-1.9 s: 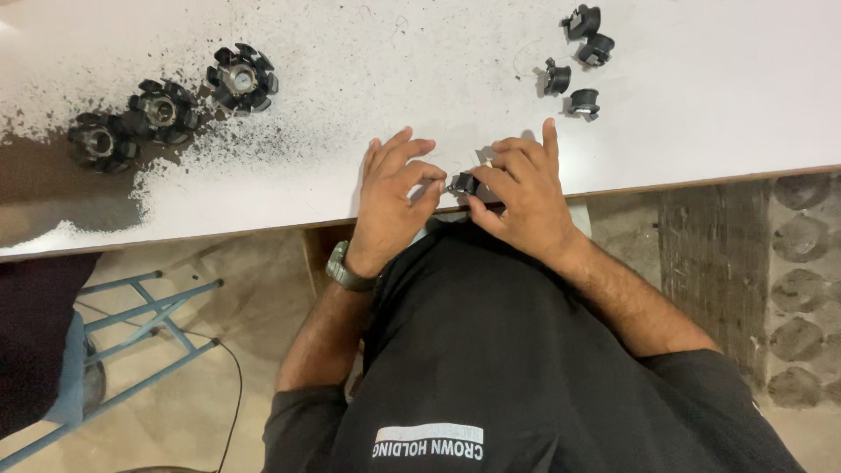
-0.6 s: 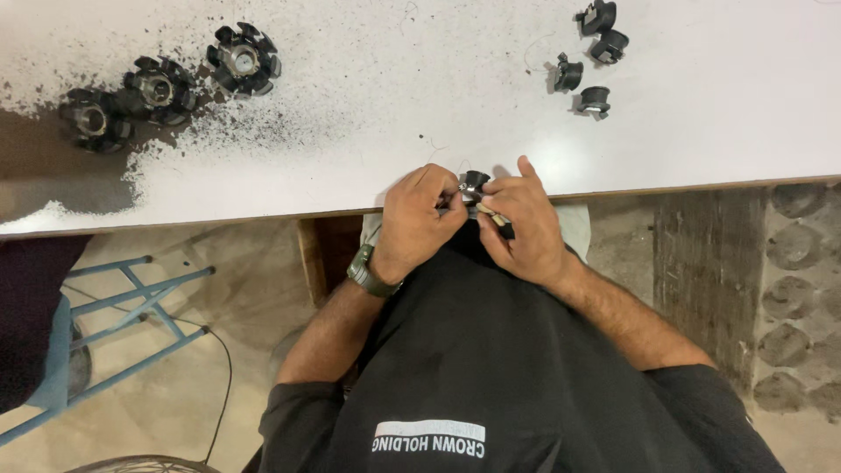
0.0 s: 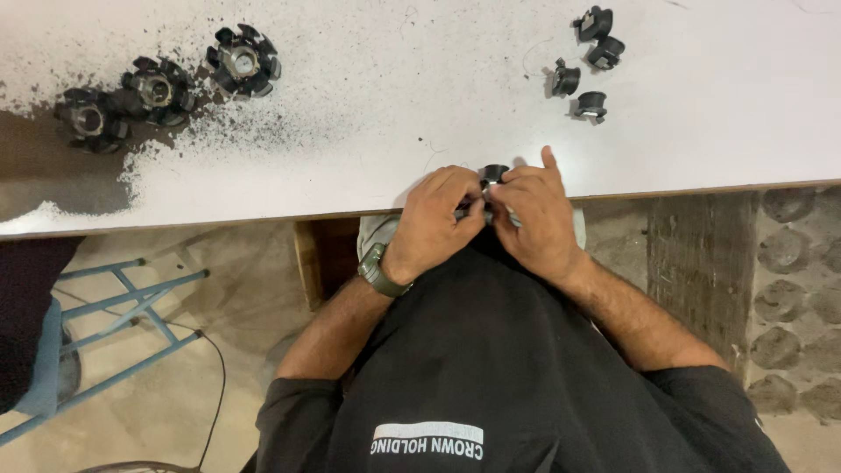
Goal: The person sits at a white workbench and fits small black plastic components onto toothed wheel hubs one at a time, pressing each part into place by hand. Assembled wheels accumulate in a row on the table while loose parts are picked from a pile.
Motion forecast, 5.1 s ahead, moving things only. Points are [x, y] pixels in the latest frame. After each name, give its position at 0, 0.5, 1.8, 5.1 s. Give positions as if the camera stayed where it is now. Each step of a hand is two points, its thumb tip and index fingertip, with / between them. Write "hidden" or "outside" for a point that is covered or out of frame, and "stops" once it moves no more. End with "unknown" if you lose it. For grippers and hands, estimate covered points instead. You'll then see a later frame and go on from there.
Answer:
small blade with cream handle: [510, 217] [651, 132] [519, 156] hidden
bunch of small black bobbins: [587, 64] outside hidden hidden
black toothed wheel hub: [243, 62] [243, 62] [403, 139] [370, 186]
left hand: [478, 198]/[476, 184] [702, 15]/outside [425, 175]/[393, 75] unknown
right hand: [499, 200]/[496, 194] [638, 141]/[657, 135] [516, 162]/[529, 160] unknown

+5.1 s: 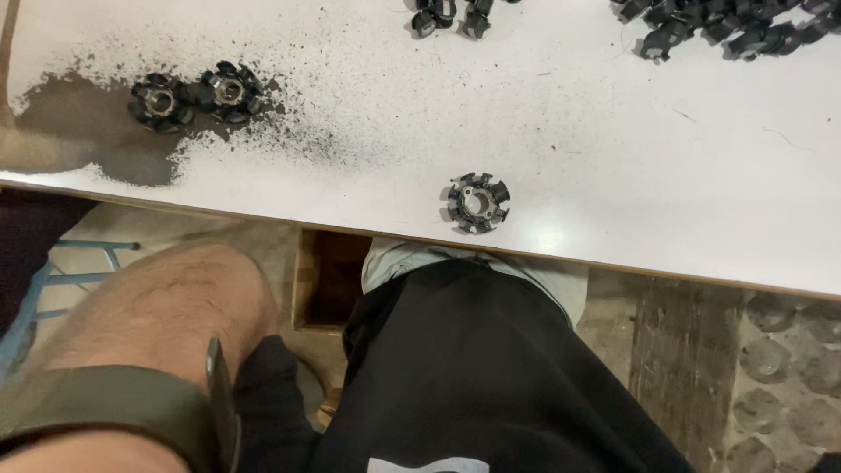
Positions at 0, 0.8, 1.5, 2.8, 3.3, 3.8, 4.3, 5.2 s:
small blade with cream handle: hidden [552, 199] [508, 186] [509, 218] [500, 215] [511, 215] [511, 212] [502, 228]
left hand: outside [490, 222]/[487, 188] [487, 204]/[485, 184] [481, 209]/[476, 205] [481, 210]/[476, 205] [476, 203]/[476, 183] [474, 209]/[478, 197] [461, 211]/[465, 197]

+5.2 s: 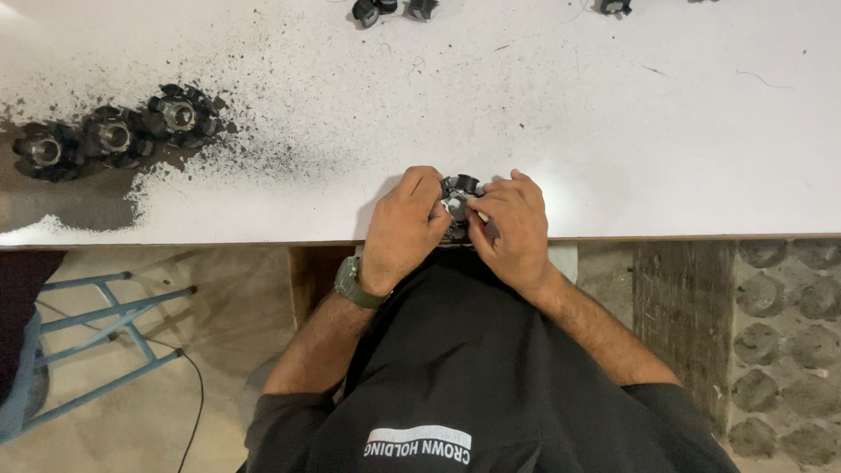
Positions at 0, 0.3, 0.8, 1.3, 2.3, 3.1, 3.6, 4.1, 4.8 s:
small blade with cream handle: [480, 214] [473, 204] [603, 157] [637, 123] [492, 197] [488, 210] [482, 207] [482, 210] [487, 204]
black toothed wheel hub: [456, 206] [448, 207] [560, 168] [607, 132] [623, 124] stops
black toothed wheel hub: [183, 116] [183, 116] [182, 111] [332, 152] [449, 198] stops
left hand: [436, 203]/[438, 188] [441, 204]/[440, 191] [256, 108]/[188, 92] [341, 175]/[310, 96] [425, 215]/[419, 203] [454, 201]/[451, 187] [462, 201]/[459, 193] [455, 200]/[449, 196] [449, 190]/[446, 173]
right hand: [470, 211]/[472, 201] [467, 207]/[469, 195] [589, 158]/[596, 155] [629, 122]/[636, 117] [481, 195]/[487, 184] [479, 209]/[482, 196] [475, 209]/[477, 196] [475, 210]/[476, 197] [480, 201]/[484, 193]

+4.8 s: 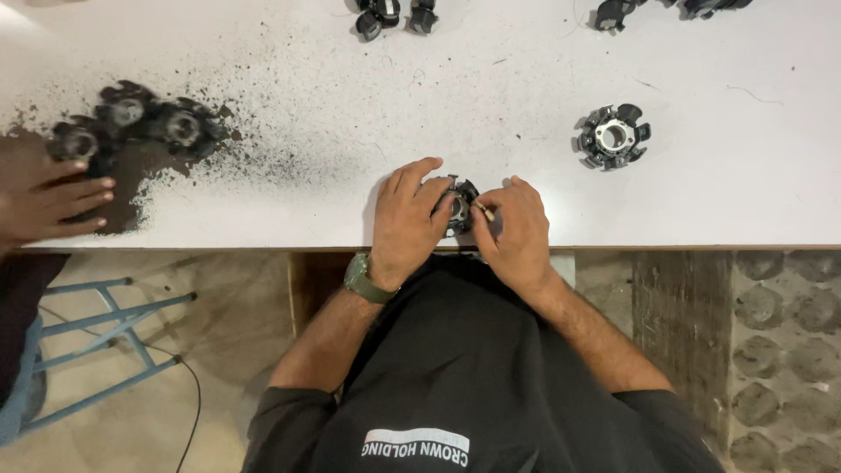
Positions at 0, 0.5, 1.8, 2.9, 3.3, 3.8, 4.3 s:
small blade with cream handle: [485, 212] [485, 209] [541, 198] [479, 220] stops
black toothed wheel hub: [453, 206] [455, 212] [516, 195] [590, 162] stops
black toothed wheel hub: [184, 129] [184, 129] [184, 129] [449, 212] stops
left hand: [447, 199]/[445, 182] [449, 205]/[449, 193] [358, 139]/[310, 118] [448, 215]/[445, 203] stops
right hand: [478, 209]/[482, 201] [478, 210]/[480, 200] [526, 193]/[532, 185] [474, 223]/[476, 210] [472, 221]/[472, 209] stops

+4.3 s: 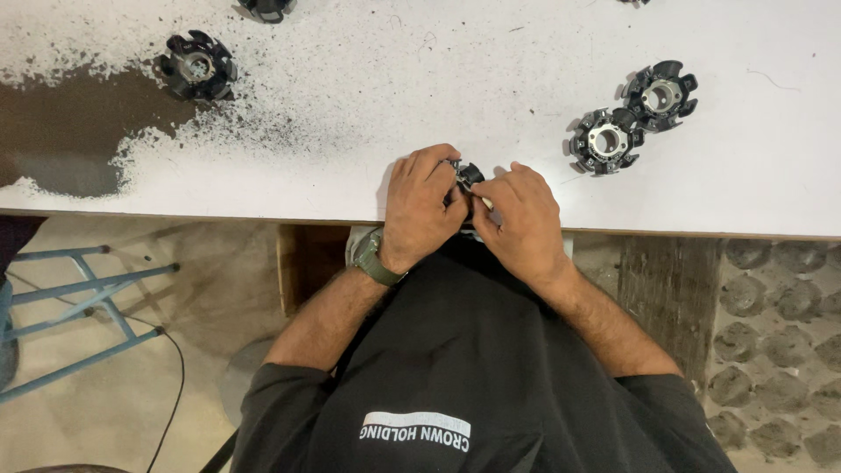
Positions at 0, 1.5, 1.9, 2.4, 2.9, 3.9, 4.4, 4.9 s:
small blade with cream handle: [482, 200] [493, 190] [485, 201] [485, 203] [477, 204] [524, 175] [593, 147] [535, 191]
black toothed wheel hub: [457, 192] [463, 197] [461, 199] [460, 199] [458, 200] [505, 174] [572, 151] [595, 135]
black toothed wheel hub: [196, 67] [196, 67] [196, 67] [196, 67] [196, 67] [196, 67] [253, 65] [436, 184]
left hand: [453, 188]/[451, 185] [455, 186]/[456, 176] [449, 185]/[450, 173] [445, 191]/[446, 181] [446, 195]/[447, 187] [386, 136]/[357, 111] [288, 75]/[235, 21] [427, 203]/[421, 136]
right hand: [477, 199]/[478, 187] [482, 189]/[487, 179] [474, 201]/[479, 190] [473, 201]/[478, 191] [470, 203]/[472, 194] [515, 173]/[518, 166] [583, 142]/[592, 137] [537, 196]/[549, 187]

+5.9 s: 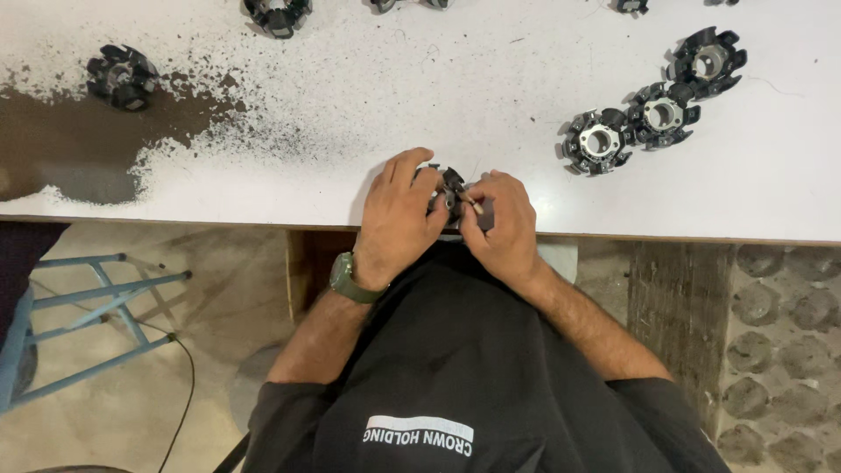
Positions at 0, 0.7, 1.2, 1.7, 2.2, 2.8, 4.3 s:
left hand: [442, 198]/[439, 179] [441, 198]/[438, 190] [436, 196]/[429, 197] [438, 196]/[431, 199] [434, 191]/[421, 178] [435, 188]/[433, 174] [431, 201]/[430, 192]

